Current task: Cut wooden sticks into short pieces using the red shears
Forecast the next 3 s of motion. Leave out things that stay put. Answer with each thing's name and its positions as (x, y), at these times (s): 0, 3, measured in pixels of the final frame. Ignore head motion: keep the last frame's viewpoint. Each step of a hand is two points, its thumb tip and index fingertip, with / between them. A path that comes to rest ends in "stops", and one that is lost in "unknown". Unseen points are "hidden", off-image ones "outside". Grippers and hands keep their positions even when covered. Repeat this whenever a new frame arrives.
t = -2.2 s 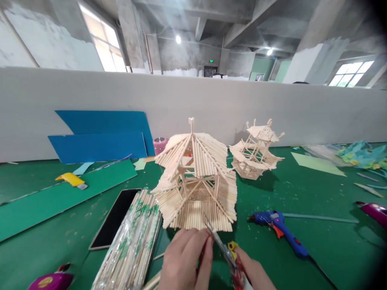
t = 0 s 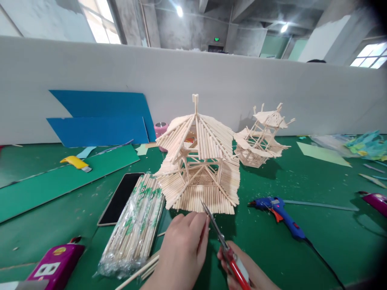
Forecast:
red shears with a yellow handle: (229, 252) (230, 267)
wooden stick: (142, 270) outside
left hand: (206, 223)/(210, 228) (200, 240)/(205, 237)
right hand: (225, 239)/(217, 260) outside/(220, 275)

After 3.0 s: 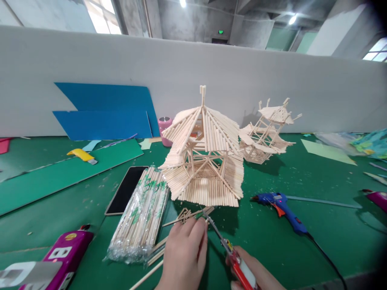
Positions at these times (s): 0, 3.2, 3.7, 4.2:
red shears with a yellow handle: (232, 255) hidden hidden (240, 266)
wooden stick: (151, 272) (161, 271) (157, 272) (212, 231)
left hand: (204, 230)/(209, 226) (205, 233)/(209, 241) (205, 228)/(209, 239) (208, 235)/(210, 253)

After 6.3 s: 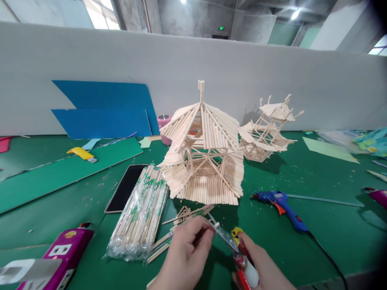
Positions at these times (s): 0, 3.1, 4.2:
red shears with a yellow handle: (239, 258) (236, 270) hidden
wooden stick: (215, 226) outside (202, 222)
left hand: (212, 231)/(216, 243) (206, 244)/(210, 252) (204, 223)/(204, 235)
right hand: (235, 276)/(232, 251) outside unknown

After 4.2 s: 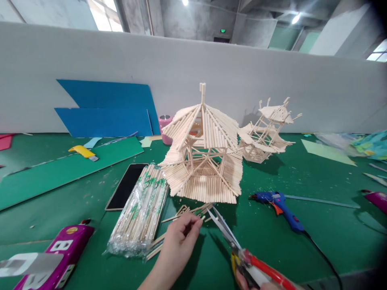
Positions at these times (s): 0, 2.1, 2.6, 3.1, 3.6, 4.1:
red shears with a yellow handle: hidden hidden (262, 210) (258, 242) (252, 239) (255, 247)
wooden stick: (201, 219) hidden (232, 210) (224, 207) (223, 209) (225, 221)

